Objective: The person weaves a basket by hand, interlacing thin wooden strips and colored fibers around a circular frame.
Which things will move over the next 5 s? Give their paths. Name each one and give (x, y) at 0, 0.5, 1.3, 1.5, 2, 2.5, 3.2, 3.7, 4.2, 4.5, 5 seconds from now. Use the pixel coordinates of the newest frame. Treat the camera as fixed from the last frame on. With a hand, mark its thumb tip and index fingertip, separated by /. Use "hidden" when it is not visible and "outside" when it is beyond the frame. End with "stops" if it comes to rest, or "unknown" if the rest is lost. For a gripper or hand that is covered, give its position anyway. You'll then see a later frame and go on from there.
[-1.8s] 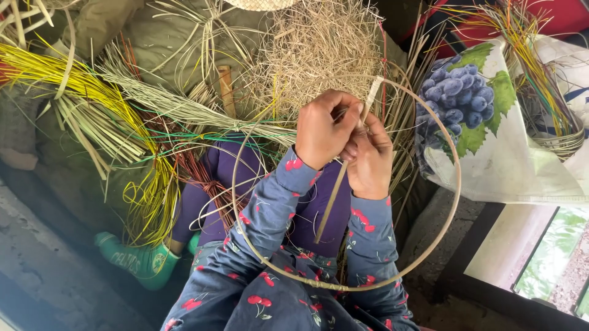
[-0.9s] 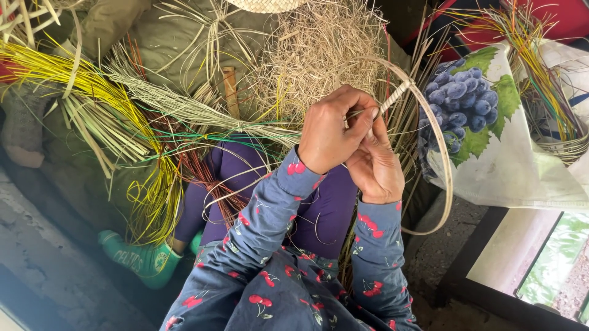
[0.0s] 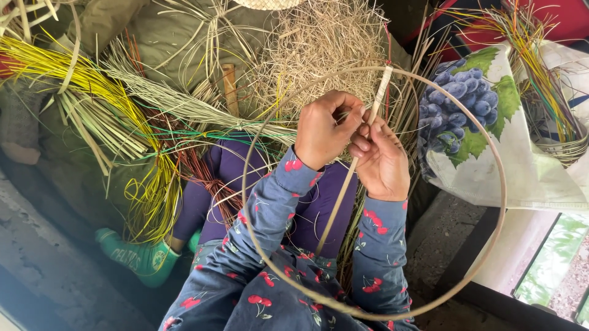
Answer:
wooden hoop frame with fiber-wrapped stick: (370, 184) (377, 102) (379, 176) (386, 187) (386, 191) (421, 142) (374, 170) (383, 97) (370, 173) (373, 170) (366, 107)
left hand: (358, 110)/(361, 109) (377, 114)/(379, 112) (373, 116)/(375, 117) (367, 111)/(372, 113) (374, 115)/(374, 117) (380, 119)/(384, 118) (367, 111)/(369, 111) (380, 118)/(381, 115) (372, 114)/(373, 113) (366, 110)/(368, 111) (374, 117)/(373, 118)
right hand: (374, 124)/(365, 112) (379, 132)/(383, 117) (385, 125)/(376, 124) (381, 128)/(373, 119) (382, 130)/(381, 118) (380, 135)/(386, 124) (386, 122)/(375, 118) (382, 136)/(388, 120) (373, 126)/(368, 122) (378, 128)/(371, 115) (380, 134)/(384, 120)

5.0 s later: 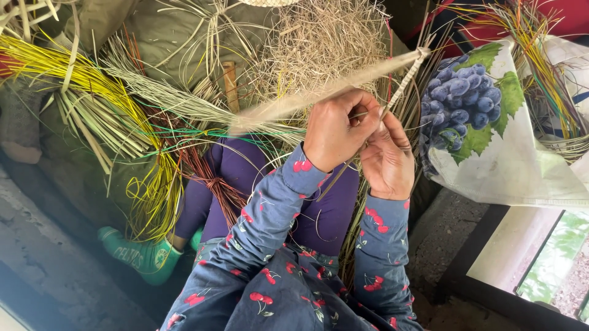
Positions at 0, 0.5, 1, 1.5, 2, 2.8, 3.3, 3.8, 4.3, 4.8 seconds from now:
wooden hoop frame with fiber-wrapped stick: (368, 101) (425, 162) (382, 172) (411, 86) (384, 156) (421, 93) (412, 119) (381, 154) (341, 146) (396, 162)
left hand: (376, 111)/(375, 112) (373, 114)/(373, 114) (369, 109)/(368, 109) (376, 115)/(375, 112) (371, 112)/(368, 114) (373, 114)/(371, 112) (364, 112)/(363, 111) (359, 114)/(358, 113) (359, 112)/(357, 108) (364, 114)/(361, 112)
right hand: (381, 128)/(386, 114) (377, 119)/(374, 115) (380, 123)/(376, 108) (380, 132)/(383, 114) (377, 123)/(370, 118) (373, 132)/(377, 122) (369, 131)/(376, 114) (374, 126)/(361, 131) (368, 127)/(363, 114) (360, 125)/(361, 117)

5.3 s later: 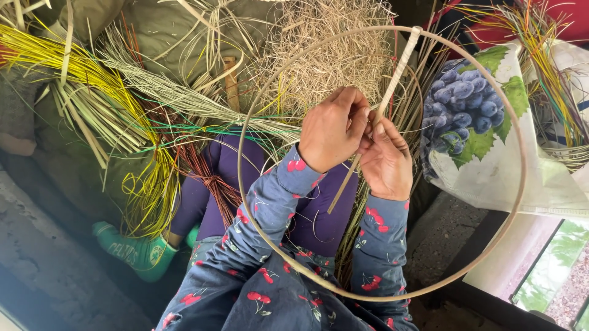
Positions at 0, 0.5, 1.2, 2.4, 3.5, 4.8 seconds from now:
wooden hoop frame with fiber-wrapped stick: (381, 162) (390, 72) (380, 149) (377, 70) (364, 97) (394, 169)
left hand: (365, 111)/(362, 109) (373, 118)/(371, 115) (367, 117)/(364, 115) (358, 122)/(360, 120) (347, 123)/(348, 124) (372, 133)/(374, 130)
right hand: (378, 127)/(375, 114) (376, 132)/(380, 118) (371, 126)/(369, 115) (364, 137)/(378, 115) (357, 141)/(359, 120) (385, 137)/(371, 157)

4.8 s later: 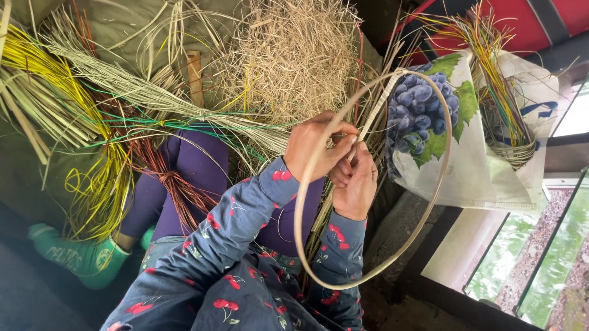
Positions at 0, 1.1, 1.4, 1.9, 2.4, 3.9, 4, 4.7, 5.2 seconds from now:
wooden hoop frame with fiber-wrapped stick: (373, 173) (387, 191) (392, 225) (435, 198) (398, 195) (395, 188) (400, 192) (462, 157) (366, 197)
left hand: (352, 138)/(354, 135) (365, 149)/(363, 150) (370, 154)/(371, 153) (380, 157)/(383, 158) (372, 154)/(375, 153) (376, 162)/(377, 162) (375, 159)/(376, 158) (375, 168)/(374, 168) (371, 159)/(369, 161)
right hand: (363, 142)/(351, 161) (369, 161)/(360, 156) (368, 168)/(366, 158) (374, 171)/(378, 160) (385, 169)/(388, 157) (387, 167)/(389, 158) (389, 168)/(387, 154) (374, 170)/(389, 165) (382, 170)/(372, 160)

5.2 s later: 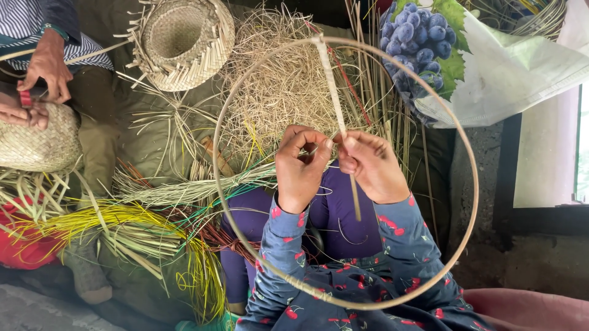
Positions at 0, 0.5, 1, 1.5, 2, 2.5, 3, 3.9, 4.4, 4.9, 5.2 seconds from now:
wooden hoop frame with fiber-wrapped stick: (346, 173) (338, 83) (385, 158) (393, 162) (356, 67) (288, 185) (345, 64) (351, 154) (427, 79) (355, 43) (307, 123)
left hand: (326, 140)/(326, 143) (329, 150)/(328, 149) (323, 150)/(321, 151) (320, 146)/(318, 146) (328, 149)/(326, 149) (319, 146)/(318, 146) (325, 147)/(324, 146) (313, 152)/(315, 151) (248, 140)/(246, 104) (360, 229)/(354, 189) (293, 178)/(291, 170)
right hand: (346, 142)/(335, 138) (341, 151)/(343, 135) (329, 152)/(334, 148) (342, 146)/(336, 133) (337, 154)/(343, 143) (325, 148)/(323, 145) (334, 154)/(339, 142) (368, 137)/(361, 121) (514, 106)/(523, 102) (408, 16)/(395, 20) (316, 140)/(302, 144)

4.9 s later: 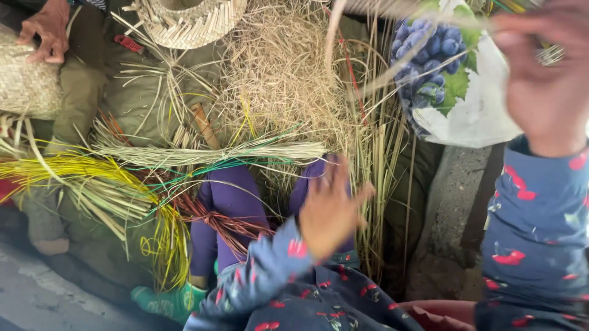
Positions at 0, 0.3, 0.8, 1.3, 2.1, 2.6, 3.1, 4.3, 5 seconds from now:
wooden hoop frame with fiber-wrapped stick: (414, 37) (337, 111) (304, 182) (314, 181) (301, 181) (308, 190) (309, 199) (300, 202) (287, 176)
bundle of red-brown fibers: (210, 219) (210, 219) (210, 219) (210, 219) (210, 219) (210, 161) (236, 135) stops
left hand: (369, 226)/(371, 186) (318, 164)/(317, 155) (314, 190)/(313, 188) (317, 193)/(321, 193) (305, 188)/(308, 189) (312, 202)/(316, 202) (311, 197)/(313, 200) (299, 216)/(302, 222) (289, 182)/(291, 182)
right hand: (479, 21)/(464, 21) (342, 130)/(327, 132) (310, 179)/(311, 170) (356, 181)/(357, 178) (343, 148)/(345, 139) (191, 155)/(185, 145) (276, 127)/(273, 103) (349, 219)/(334, 213) (337, 138)/(336, 131)

